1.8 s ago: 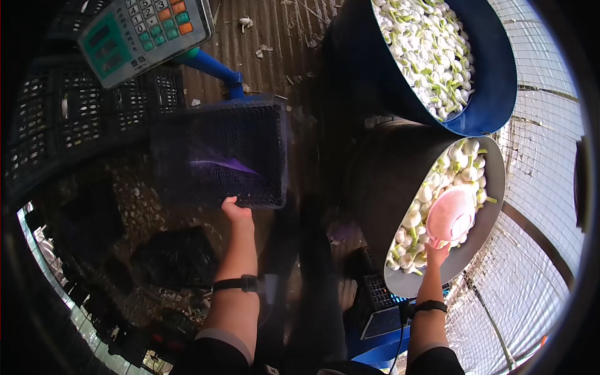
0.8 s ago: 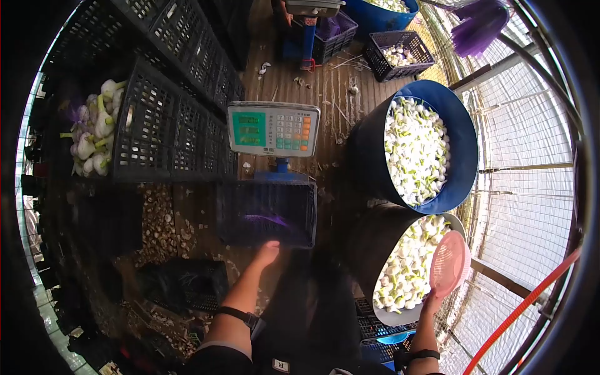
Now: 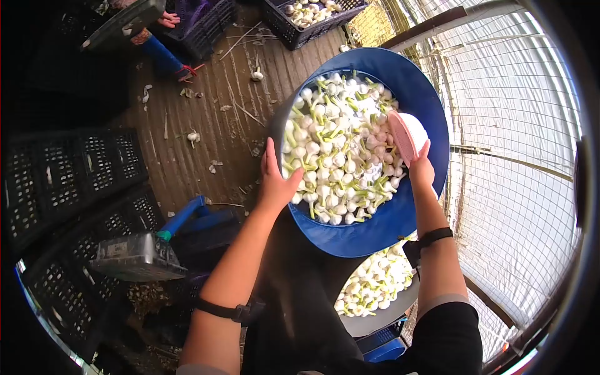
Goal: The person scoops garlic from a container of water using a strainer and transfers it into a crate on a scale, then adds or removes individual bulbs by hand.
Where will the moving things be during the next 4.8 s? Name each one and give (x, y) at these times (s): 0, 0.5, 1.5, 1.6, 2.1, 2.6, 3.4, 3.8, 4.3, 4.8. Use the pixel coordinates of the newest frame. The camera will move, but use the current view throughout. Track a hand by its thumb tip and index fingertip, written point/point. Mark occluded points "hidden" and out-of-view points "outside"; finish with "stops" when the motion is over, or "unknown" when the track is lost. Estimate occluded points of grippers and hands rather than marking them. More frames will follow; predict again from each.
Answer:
pink plastic strainer: (408, 137) (392, 144) (358, 161) (358, 164) (321, 229) (207, 284) (260, 257) (398, 167) (390, 151) hidden
left hand: (298, 169)/(269, 138) (285, 151)/(281, 124) (347, 185)/(340, 157) (352, 191)/(345, 166) (288, 304)/(267, 295) (214, 306)/(194, 306) (221, 296)/(217, 297) (253, 279)/(251, 268) (286, 139)/(282, 115) (285, 141)/(283, 116)
right hand: (413, 158)/(429, 141) (350, 170)/(350, 173) (364, 190)/(356, 192) (372, 196)/(362, 197) (351, 261)/(350, 256) (233, 300)/(219, 284) (280, 285)/(287, 281) (401, 197)/(428, 180) (399, 162)/(406, 144) (345, 185)/(345, 185)

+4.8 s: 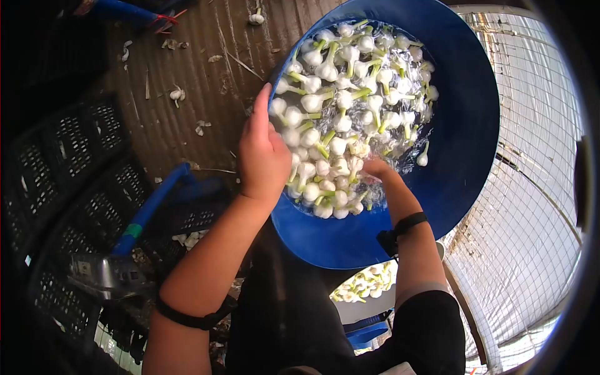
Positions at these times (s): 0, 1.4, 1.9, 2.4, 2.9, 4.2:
pink plastic strainer: hidden (363, 216) (183, 283) (183, 292) (398, 234) hidden
left hand: (269, 129)/(267, 88) (301, 306)/(278, 306) (184, 286)/(169, 281) (212, 307)/(203, 298) (238, 291)/(236, 278) (263, 156)/(255, 117)
right hand: (356, 165)/(356, 164) (377, 260)/(377, 242) (209, 304)/(198, 287) (221, 313)/(196, 309) (387, 273)/(431, 260) (335, 133)/(337, 124)

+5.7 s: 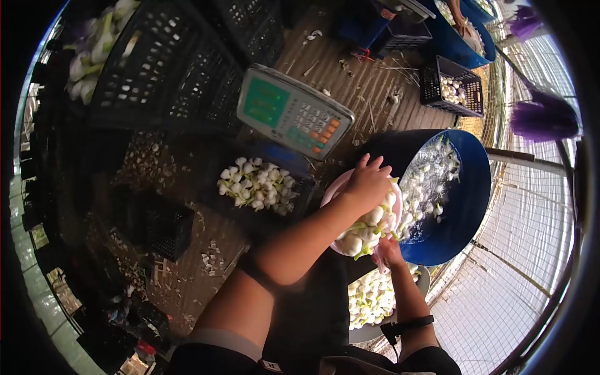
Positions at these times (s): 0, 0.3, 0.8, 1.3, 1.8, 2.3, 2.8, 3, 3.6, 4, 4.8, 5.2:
pink plastic strainer: (362, 212) (290, 223) (264, 222) (274, 200) (338, 256) (371, 329) (376, 306) (376, 296) (359, 296) (359, 296) (352, 305) (281, 224)
left hand: (380, 190)/(382, 187) (289, 196)/(293, 193) (210, 215)/(209, 213) (187, 294)/(186, 292) (214, 259)/(216, 259) (323, 303)/(335, 299) (370, 281)/(369, 262) (371, 285)/(369, 267) (370, 287)/(372, 276) (370, 317)/(375, 311) (355, 331)/(363, 323) (261, 217)/(256, 205)
right hand: (377, 234)/(372, 238) (307, 237)/(304, 237) (275, 247)/(273, 254) (283, 237)/(288, 216) (325, 283)/(329, 284) (359, 336)/(370, 344) (363, 314)/(375, 317) (363, 301)/(369, 302) (355, 298)/(353, 295) (352, 314)/(348, 311) (347, 326)/(346, 320) (282, 247)/(291, 243)

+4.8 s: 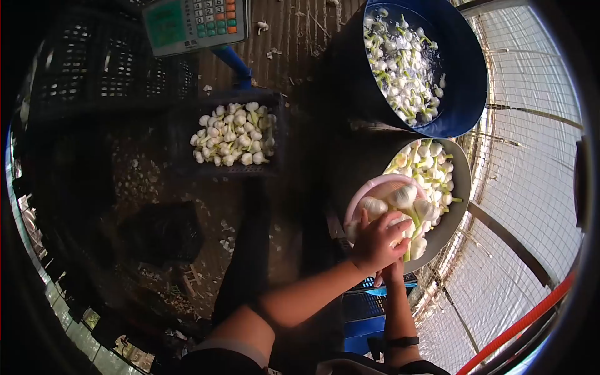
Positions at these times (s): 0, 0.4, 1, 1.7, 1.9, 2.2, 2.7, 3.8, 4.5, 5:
pink plastic strainer: (387, 212) (252, 144) (263, 118) (421, 233) (415, 222) (410, 213) hidden (396, 213) (404, 222) (257, 151)
left hand: (405, 241)/(409, 223) (224, 145)/(216, 136) (212, 191)/(206, 180) (269, 135)/(263, 120) (264, 113)/(262, 102) (267, 109)/(264, 107) (247, 179)/(244, 178) (288, 234)/(280, 219) (273, 238)/(267, 226) (248, 243)/(242, 236)
right hand: (393, 242)/(390, 236) (263, 168)/(274, 161) (276, 153)/(289, 127) (413, 256)/(434, 253) (411, 244)/(431, 239) (406, 227)/(422, 231) (397, 214)/(399, 215) (394, 235)/(383, 238) (403, 249)/(395, 244) (275, 175)/(277, 174)

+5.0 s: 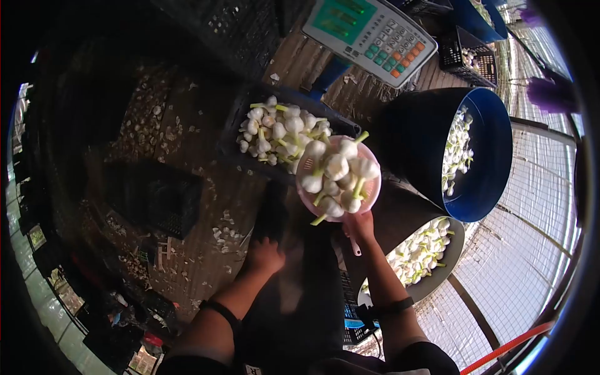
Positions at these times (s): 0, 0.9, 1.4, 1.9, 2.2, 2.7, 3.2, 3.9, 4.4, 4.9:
pink plastic strainer: (338, 178) (354, 155) (430, 271) (401, 257) (400, 258) (399, 260) (397, 262) (404, 280) (363, 204) (329, 166)
left hand: (280, 253)/(273, 244) (275, 248)/(270, 239) (284, 248)/(281, 240) (297, 253)/(295, 244) (300, 255)/(301, 247) (387, 264)/(397, 263) (407, 264)/(417, 251) (421, 284)/(432, 272) (344, 208)/(341, 185) (280, 154)/(278, 145)
right hand: (349, 207)/(347, 207) (353, 190)/(381, 175) (419, 289)/(437, 294) (396, 263)/(405, 265) (380, 256)/(377, 256) (386, 263)/(383, 263) (390, 276)/(385, 274) (384, 303)/(388, 296) (369, 231)/(364, 232) (331, 192)/(340, 184)

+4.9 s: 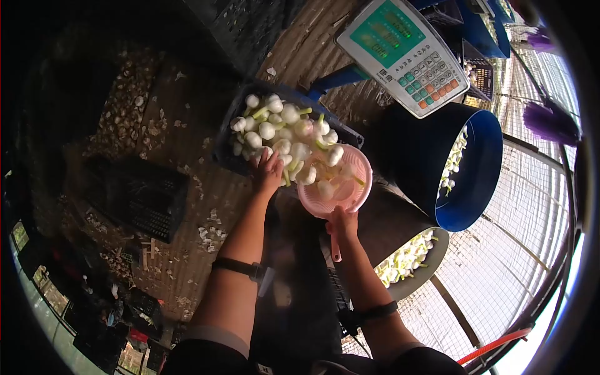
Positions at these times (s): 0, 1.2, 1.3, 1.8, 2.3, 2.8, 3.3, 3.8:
pink plastic strainer: (335, 181) (298, 164) (294, 156) (318, 149) (336, 177) (339, 189) (371, 215) (392, 252)
left hand: (282, 164)/(278, 152) (297, 171)/(283, 160) (275, 161)/(264, 155) (237, 142)/(231, 127) (266, 138)/(256, 122) (247, 139)/(234, 127) (245, 174)/(243, 145) (250, 232)/(253, 220)
right hand: (337, 209)/(344, 199) (286, 212)/(323, 189) (279, 203)/(315, 178) (306, 201)/(344, 176) (325, 220)/(362, 205) (328, 232)/(362, 215) (358, 256)/(374, 243) (380, 279)/(378, 277)

